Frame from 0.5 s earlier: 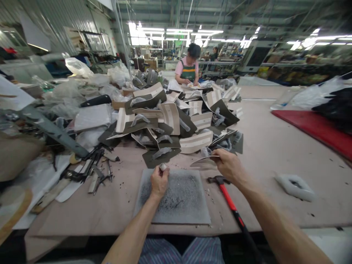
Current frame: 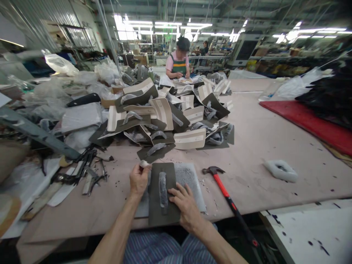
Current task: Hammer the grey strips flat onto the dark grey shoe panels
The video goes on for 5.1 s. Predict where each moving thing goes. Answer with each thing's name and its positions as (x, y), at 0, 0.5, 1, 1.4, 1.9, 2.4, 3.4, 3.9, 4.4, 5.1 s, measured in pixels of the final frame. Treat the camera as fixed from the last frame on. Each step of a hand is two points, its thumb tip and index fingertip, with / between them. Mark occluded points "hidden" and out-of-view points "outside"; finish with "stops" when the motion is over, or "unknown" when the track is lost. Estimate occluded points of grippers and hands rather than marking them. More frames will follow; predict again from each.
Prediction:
claw hammer with red and black handle: (228, 198) (228, 198) (223, 197) (224, 198) (207, 174) (199, 159) (226, 192) stops
small metal punch: (144, 164) (158, 164) (158, 162) (159, 163) (162, 166) (163, 165) (151, 159) (151, 165) (152, 171) (154, 172)
dark grey panel with grey strip: (163, 194) (165, 195) (165, 194) (165, 194) (165, 195) (165, 195) (161, 197) (164, 204) (158, 205) (159, 205)
left hand: (149, 165)/(148, 166) (162, 166)/(162, 165) (162, 164)/(162, 163) (162, 165)/(162, 164) (163, 169)/(165, 168) (163, 169)/(165, 168) (156, 159)/(154, 160) (156, 167)/(153, 166) (156, 172)/(156, 171) (158, 174)/(158, 174)
right hand: (174, 211)/(168, 203) (207, 196)/(204, 183) (223, 200)/(225, 202) (222, 200)/(224, 202) (202, 182)/(203, 191) (195, 167)/(197, 174) (160, 190)/(160, 189) (161, 188)/(167, 183) (152, 190)/(159, 183) (224, 194)/(226, 194)

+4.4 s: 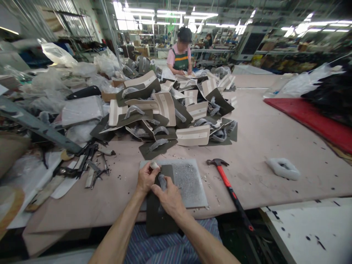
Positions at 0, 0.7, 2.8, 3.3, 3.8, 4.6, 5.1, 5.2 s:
claw hammer with red and black handle: (229, 188) (228, 186) (220, 184) stops
small metal punch: (155, 166) (157, 167) (144, 163) (146, 165) (147, 163) (156, 164) (159, 164) (160, 165)
dark grey panel with grey strip: (162, 199) (162, 199) (179, 175) hidden hidden hidden hidden hidden
dark grey panel with grey strip: (158, 147) (158, 147) (158, 147) (158, 147) (163, 147) (163, 199) stops
left hand: (159, 168)/(158, 166) (161, 170)/(161, 169) (150, 164)/(149, 165) (150, 164)/(153, 165) (152, 164)/(150, 166) (161, 165)/(160, 164) (163, 167)/(163, 166) (163, 168)/(164, 166)
right hand: (155, 185)/(162, 178) (226, 190)/(228, 190) (184, 161)/(183, 162) (152, 144)/(154, 147) (168, 131)/(169, 133) (162, 188)/(163, 184) (171, 186)/(170, 182) (185, 183)/(184, 180)

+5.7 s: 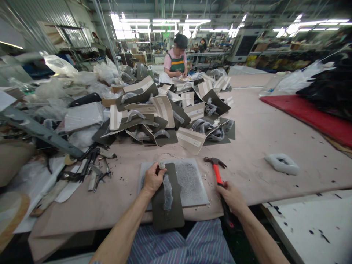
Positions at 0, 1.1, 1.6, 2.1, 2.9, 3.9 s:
claw hammer with red and black handle: (221, 184) (197, 177) hidden hidden (222, 191) (222, 185)
small metal punch: (162, 166) (163, 171) hidden hidden (157, 161) (163, 167)
dark grey panel with grey strip: (167, 197) (168, 197) (164, 202) (159, 208) (172, 193) (171, 201)
left hand: (165, 170)/(164, 167) (165, 175)/(167, 173) unknown
right hand: (218, 187)/(219, 187) (194, 184)/(198, 188) unknown

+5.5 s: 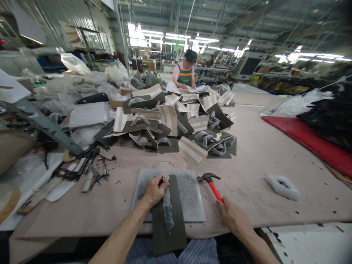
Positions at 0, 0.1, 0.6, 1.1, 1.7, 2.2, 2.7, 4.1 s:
claw hammer with red and black handle: (219, 199) (218, 197) (225, 208) (225, 208) (225, 208) (225, 208) (225, 208) (209, 173)
small metal punch: (166, 178) (165, 178) (149, 172) (154, 172) (147, 172) (157, 169) (158, 171) (163, 175)
dark grey panel with grey strip: (168, 214) (169, 214) (183, 201) hidden hidden hidden hidden hidden
dark grey panel with grey strip: (193, 153) (193, 153) (193, 153) (193, 153) (182, 153) (163, 204) (165, 207) (165, 208)
left hand: (167, 183)/(169, 178) (168, 183)/(169, 179) (154, 171)/(151, 172) (159, 174)/(156, 173) (152, 172)/(150, 172) (163, 171)/(159, 166) (162, 174)/(161, 171) (164, 179)/(165, 175)
right hand: (218, 199)/(219, 205) (210, 196)/(211, 192) (190, 177)/(186, 181) (167, 174)/(166, 169) (193, 170)/(189, 158) (165, 236)/(161, 217) (200, 209)/(201, 196) (204, 178)/(202, 185)

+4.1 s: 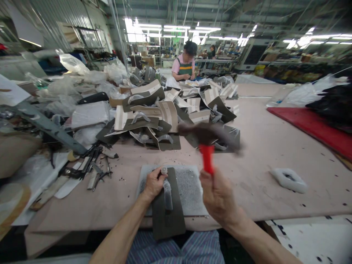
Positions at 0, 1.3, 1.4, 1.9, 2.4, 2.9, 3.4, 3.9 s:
claw hammer with red and black handle: (208, 169) (227, 202) (227, 202) (227, 202) (221, 195) (219, 198) (190, 161) (206, 185)
small metal punch: (164, 172) (144, 161) (149, 166) (157, 167) (157, 169) (161, 172) stops
dark grey panel with grey strip: (167, 203) (165, 204) (165, 206) (160, 205) stops
left hand: (166, 176)/(167, 171) (147, 162)/(143, 159) (154, 170)/(151, 166) (162, 169)/(159, 168) (160, 172)/(160, 169) (162, 176)/(163, 171) stops
right hand: (203, 174)/(201, 180) (173, 187)/(174, 181) (166, 189)/(173, 183) (156, 195)/(164, 182) (210, 190)/(215, 187) (213, 190)/(215, 194) (187, 165)/(190, 173) (202, 185)/(208, 197)

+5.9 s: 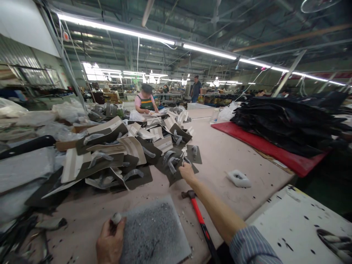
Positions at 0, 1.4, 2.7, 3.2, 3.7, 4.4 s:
claw hammer with red and black handle: (201, 221) (201, 221) (203, 226) (180, 219) (156, 228) (190, 216)
small metal punch: (116, 219) (103, 224) (125, 223) (128, 224) stops
dark grey panel with grey strip: (175, 167) hidden outside outside outside outside
left hand: (123, 218)/(118, 219) (111, 221)/(108, 219) (129, 226)/(130, 223) (130, 229)/(132, 224) (130, 229)/(132, 226) (130, 230)/(132, 221)

